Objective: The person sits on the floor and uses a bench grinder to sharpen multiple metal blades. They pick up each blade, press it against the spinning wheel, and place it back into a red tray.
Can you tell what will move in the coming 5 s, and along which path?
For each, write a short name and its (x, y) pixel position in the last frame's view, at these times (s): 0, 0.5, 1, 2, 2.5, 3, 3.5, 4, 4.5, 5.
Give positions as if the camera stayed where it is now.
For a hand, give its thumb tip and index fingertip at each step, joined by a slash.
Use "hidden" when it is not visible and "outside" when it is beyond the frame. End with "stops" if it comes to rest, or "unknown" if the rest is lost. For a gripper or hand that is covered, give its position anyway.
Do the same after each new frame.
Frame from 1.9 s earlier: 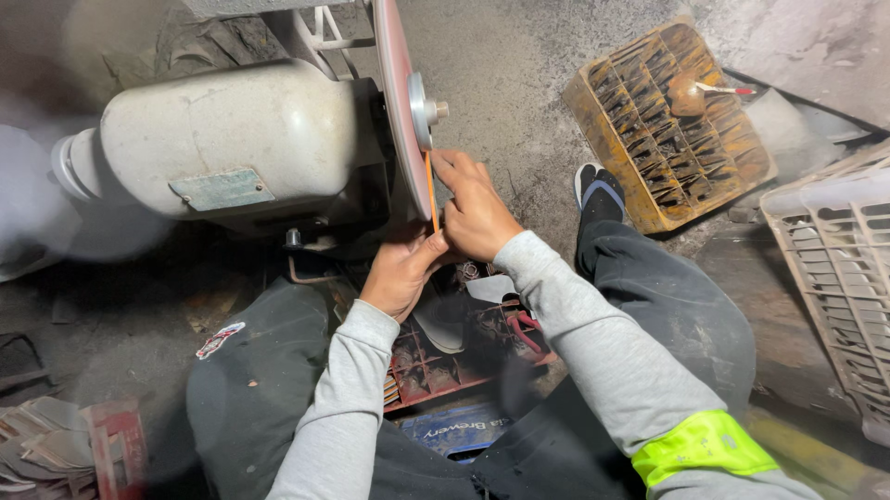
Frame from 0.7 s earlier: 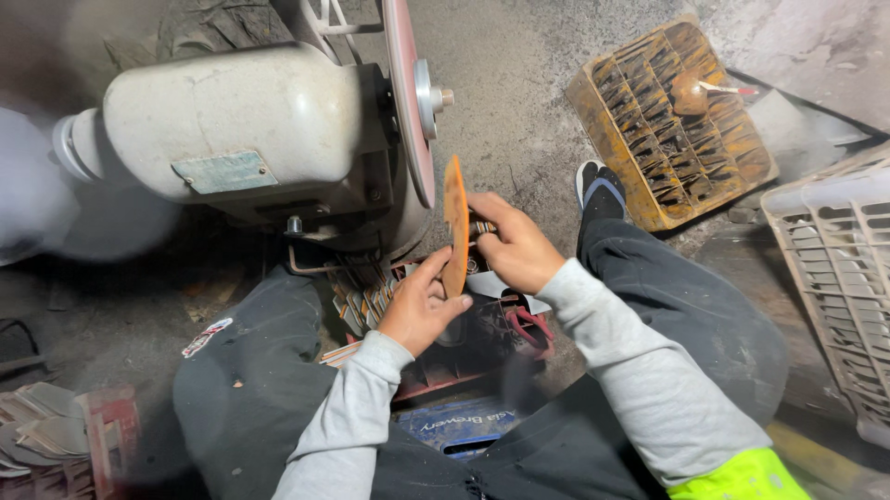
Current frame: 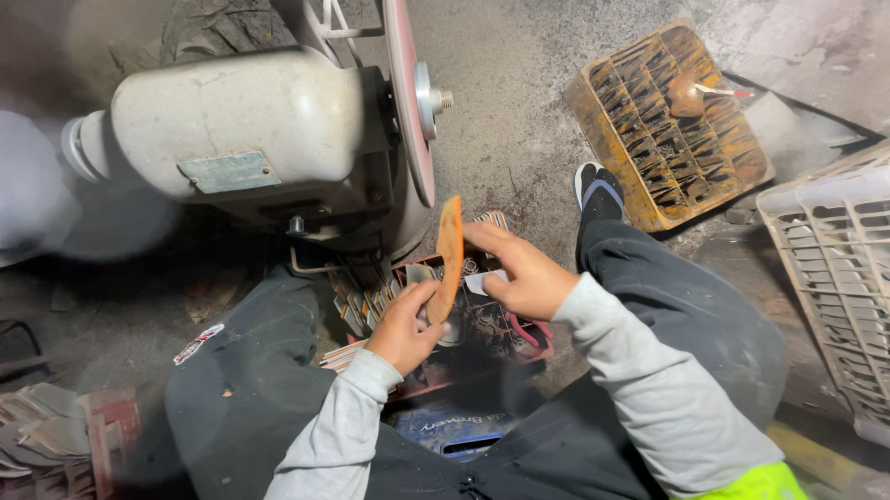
orange curved blade: (449, 258) (449, 229) (436, 238) (488, 281) stops
grey-white curved blade: hidden hidden hidden (409, 283) (440, 276) (464, 262) (431, 192) (454, 258) (452, 251) (434, 203)
left hand: (446, 330)/(446, 288) (455, 304)/(456, 259) (457, 318)/(459, 268) (416, 307)/(407, 272) (423, 314)/(408, 258) (457, 319)/(468, 297) (447, 242)/(453, 223) (444, 305)/(427, 264) (438, 297)/(419, 255) (453, 263)/(456, 241)
right hand: (489, 278)/(453, 226) (476, 249)/(447, 199) (459, 259)/(440, 202) (438, 324)/(433, 310) (489, 255)/(471, 243) (492, 216)/(480, 199) (454, 199)/(430, 155) (481, 261)/(454, 237) (471, 232)/(461, 224) (458, 214)/(431, 164)

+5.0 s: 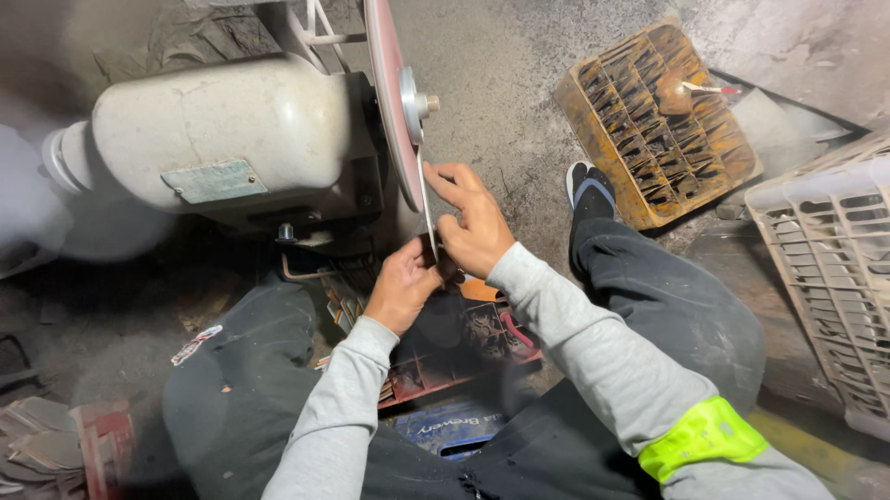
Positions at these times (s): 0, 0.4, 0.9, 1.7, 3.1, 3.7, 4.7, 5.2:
grey-white curved blade: (427, 206) (439, 242) (424, 202) (425, 197) (423, 184) (436, 267) (425, 195) (433, 246)
left hand: (447, 266)/(450, 243) (453, 301)/(444, 263) (436, 240)/(445, 232) (442, 238)/(449, 231) (435, 231)/(440, 225) (497, 327)/(469, 308) (442, 230)/(450, 215) (457, 298)/(419, 255)
right hand: (451, 217)/(422, 167) (477, 248)/(444, 212) (446, 198)/(422, 148) (453, 198)/(427, 153) (446, 196)/(421, 139) (484, 280)/(459, 247) (448, 195)/(423, 149) (480, 253)/(446, 222)

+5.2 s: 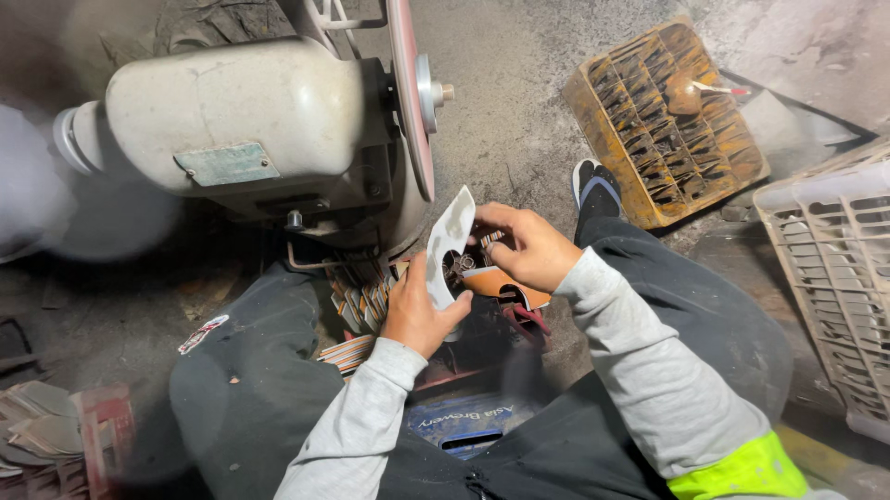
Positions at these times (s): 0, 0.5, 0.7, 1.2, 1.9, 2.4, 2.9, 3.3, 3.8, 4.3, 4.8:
orange curved blade: (501, 283) (501, 283) (501, 283) (501, 283) (501, 283) (501, 283) (501, 283) (501, 283) (501, 283) (501, 283) (434, 324)
grey-white curved blade: (446, 243) (440, 196) (450, 255) (447, 222) (457, 259) (484, 219) (443, 195) (439, 190) (472, 266) (488, 276) (473, 275)
left hand: (468, 296)/(431, 252) (466, 254)/(466, 237) (478, 313)/(456, 272) (472, 280)/(462, 248) (436, 310)/(421, 256) (481, 296)/(441, 249) (459, 248)/(467, 238) (449, 237)/(459, 229) (447, 313)/(452, 275) (434, 294)/(422, 263) (424, 289)/(407, 259)
right hand: (494, 251)/(461, 218) (465, 211)/(440, 159) (485, 271)/(449, 217) (470, 232)/(448, 192) (504, 222)/(476, 232) (492, 247)/(503, 230) (469, 210)/(447, 159) (461, 195)/(441, 144) (523, 252)/(496, 204) (511, 288)/(507, 255) (500, 287)/(496, 266)

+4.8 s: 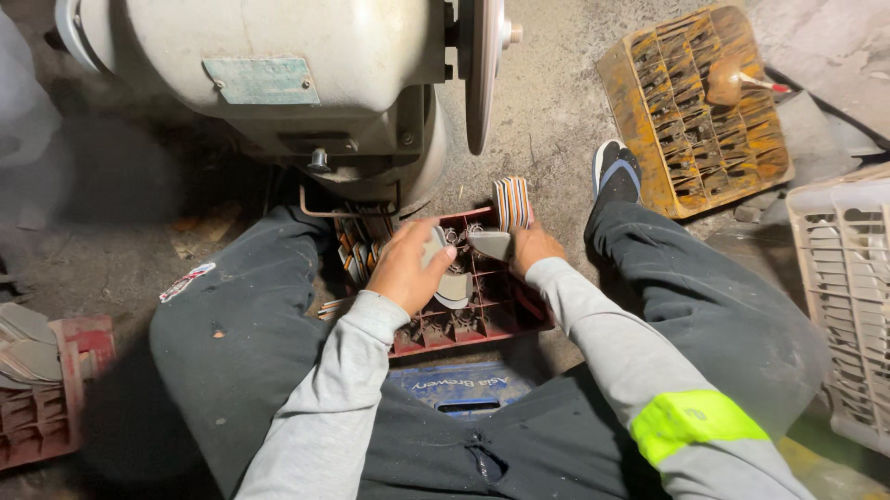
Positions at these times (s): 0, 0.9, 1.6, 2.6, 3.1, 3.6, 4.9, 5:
orange curved blade: (518, 277) (385, 337) hidden hidden hidden hidden hidden hidden
grey-white curved blade: (489, 244) (390, 286) (390, 273) hidden hidden hidden hidden hidden
stained beige-white curved blade: (434, 250) (434, 250) (434, 250) (434, 250) (417, 248) (437, 227) (510, 209) (511, 197)
left hand: (451, 250)/(433, 217) (343, 254)/(358, 235) (391, 257)/(391, 246) (309, 232)/(313, 217) (362, 233)/(358, 222) (418, 270)/(395, 238) (485, 268)/(475, 230) (492, 260)/(479, 220)
right hand: (516, 260)/(514, 238) (417, 323)/(395, 284) (401, 310)/(401, 281) (394, 308)/(383, 299) (423, 287)/(430, 263) (439, 242)/(451, 213) (539, 221)/(510, 185) (533, 207)/(513, 174)

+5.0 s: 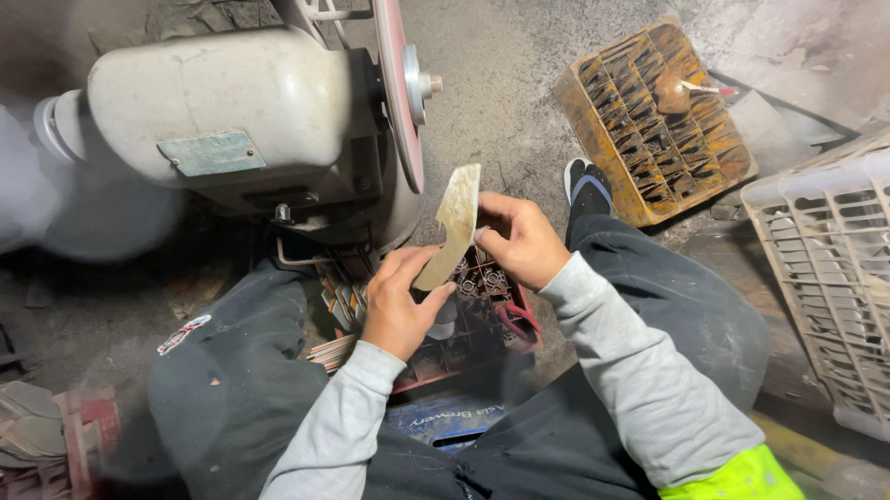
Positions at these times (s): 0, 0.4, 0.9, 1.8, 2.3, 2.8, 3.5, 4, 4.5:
stained beige-white curved blade: (456, 229) (425, 165) (444, 227) (433, 187) (429, 179) (428, 176) (460, 239) (429, 182) (432, 234)
left hand: (448, 290)/(432, 254) (440, 221)/(437, 190) (449, 297)/(437, 254) (449, 262)/(451, 232) (446, 234)/(446, 205) (443, 242)/(449, 221) (480, 306)/(441, 228) (436, 221)/(445, 202) (451, 295)/(426, 243)
right hand: (475, 237)/(453, 208) (447, 182)/(423, 131) (474, 254)/(438, 216) (456, 222)/(427, 166) (455, 198)/(431, 153) (440, 207)/(418, 155) (483, 214)/(481, 190) (448, 183)/(424, 133) (476, 236)/(440, 204)

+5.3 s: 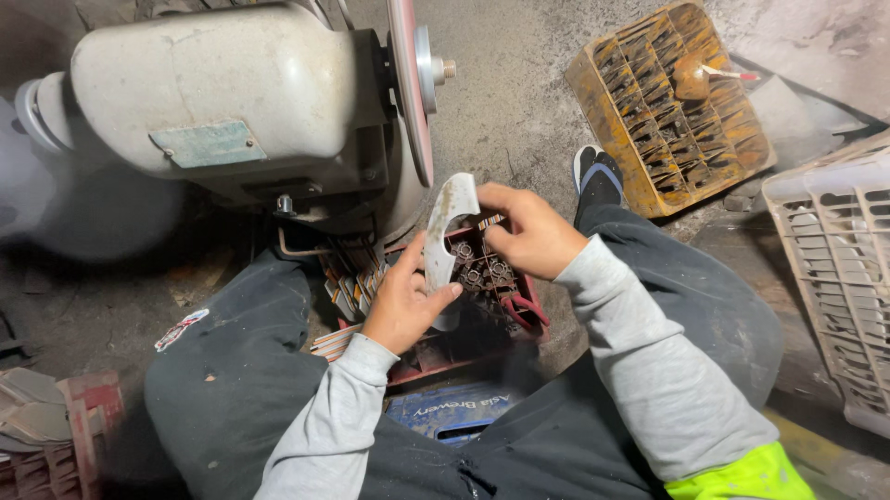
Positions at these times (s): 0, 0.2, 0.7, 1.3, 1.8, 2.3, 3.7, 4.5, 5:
stained beige-white curved blade: (442, 231) (446, 201) (434, 232) (477, 249) (453, 256) hidden (513, 298) stops
dark-stained orange curved blade: hidden hidden hidden (430, 304) (430, 304) (420, 266) (466, 227) (440, 195) (448, 182)
left hand: (460, 290)/(431, 231) (460, 268)/(457, 219) (440, 287)/(415, 221) (411, 271)/(392, 224) (418, 295)/(410, 253) (421, 304)/(405, 250) (450, 287)/(430, 244) (456, 277)/(462, 256) (458, 252)/(465, 229)
right hand: (488, 231)/(454, 199) (474, 213)/(448, 173) (498, 222)/(466, 198) (500, 251)/(495, 249) (472, 308)/(464, 274) (447, 277)/(447, 261) (494, 235)/(464, 199) (468, 229)/(443, 170) (474, 208)/(447, 153)

